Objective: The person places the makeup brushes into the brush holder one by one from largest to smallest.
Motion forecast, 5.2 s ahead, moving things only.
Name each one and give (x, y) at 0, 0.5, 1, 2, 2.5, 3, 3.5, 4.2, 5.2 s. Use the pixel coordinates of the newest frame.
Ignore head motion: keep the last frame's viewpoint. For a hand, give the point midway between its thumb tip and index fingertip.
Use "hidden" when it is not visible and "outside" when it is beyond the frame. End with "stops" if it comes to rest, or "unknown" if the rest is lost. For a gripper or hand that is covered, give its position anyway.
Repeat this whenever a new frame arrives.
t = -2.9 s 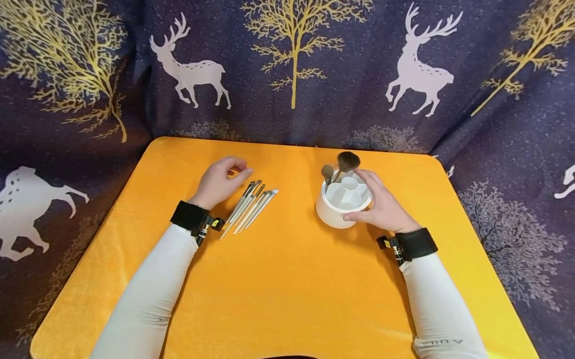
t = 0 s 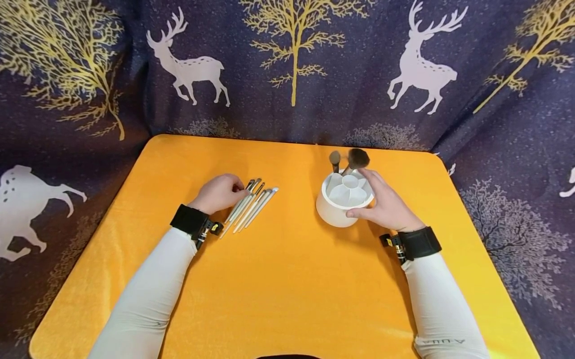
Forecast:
makeup brush with dark flat bristles: (241, 200) (241, 201) (239, 200) (237, 193) (240, 187) (245, 184) (252, 180) (262, 175) (281, 168)
left hand: (244, 193) (244, 194) (245, 193) (241, 182) (242, 178) (248, 174) (254, 170) (263, 166) (281, 160)

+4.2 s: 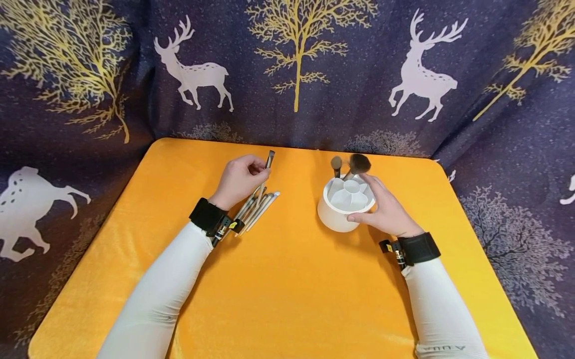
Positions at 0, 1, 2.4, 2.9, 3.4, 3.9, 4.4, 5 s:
makeup brush with dark flat bristles: (265, 178) (283, 172) (304, 166) (313, 163) (320, 162) (328, 161) (333, 164) (335, 180)
left hand: (266, 170) (284, 165) (306, 158) (314, 154) (321, 154) (328, 154) (334, 157) (340, 167)

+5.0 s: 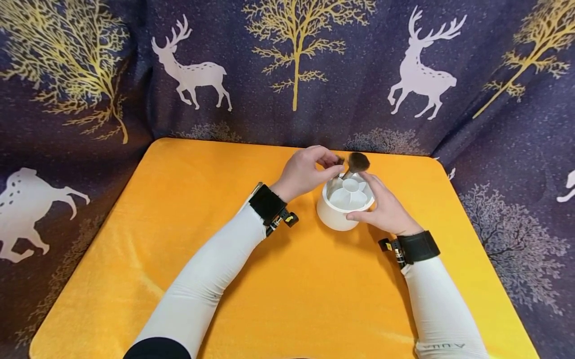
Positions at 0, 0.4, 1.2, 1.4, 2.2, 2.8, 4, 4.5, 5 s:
left hand: (338, 166) (328, 161) (298, 160) (292, 159) (272, 165) (260, 174) (250, 191) stops

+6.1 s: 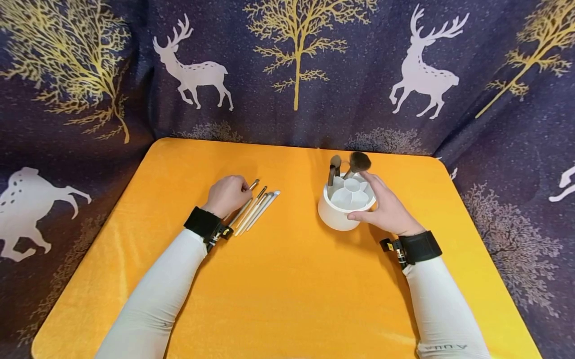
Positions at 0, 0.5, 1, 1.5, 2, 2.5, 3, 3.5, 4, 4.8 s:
slim makeup brush with brown bristles: (242, 200) (242, 196) (247, 188) (256, 181) (268, 176) (281, 171) (292, 169) (298, 170) (306, 170) (321, 170)
left hand: (246, 192) (247, 185) (249, 178) (257, 171) (269, 167) (281, 162) (293, 160) (299, 160) (307, 160) (323, 160)

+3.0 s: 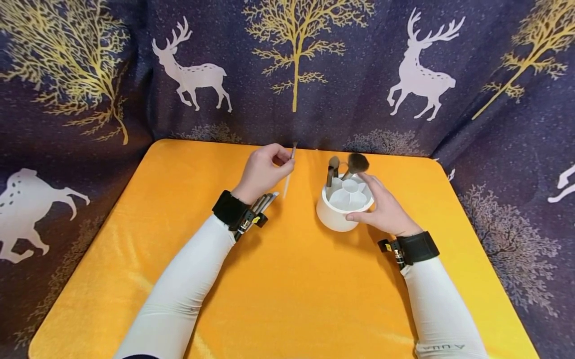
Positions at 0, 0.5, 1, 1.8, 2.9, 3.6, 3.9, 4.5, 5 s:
slim makeup brush with brown bristles: (290, 171) (296, 171) (304, 171) (322, 170) (334, 171) (340, 177) stops
left hand: (291, 161) (298, 162) (306, 162) (321, 162) (332, 164) (326, 168) (318, 166) (297, 169) (281, 171)

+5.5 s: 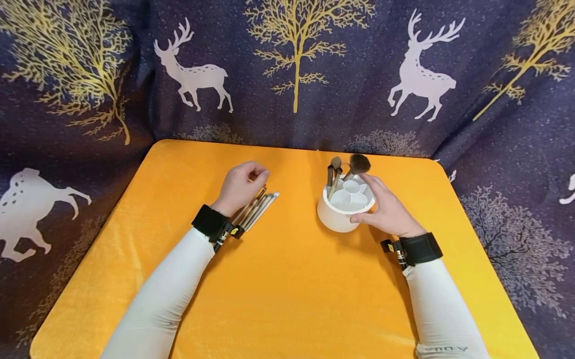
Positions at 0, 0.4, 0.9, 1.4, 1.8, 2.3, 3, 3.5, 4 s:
left hand: (265, 175) (260, 176) (253, 176) (249, 176) (247, 177) (244, 187) (246, 206) (243, 210) (240, 212)

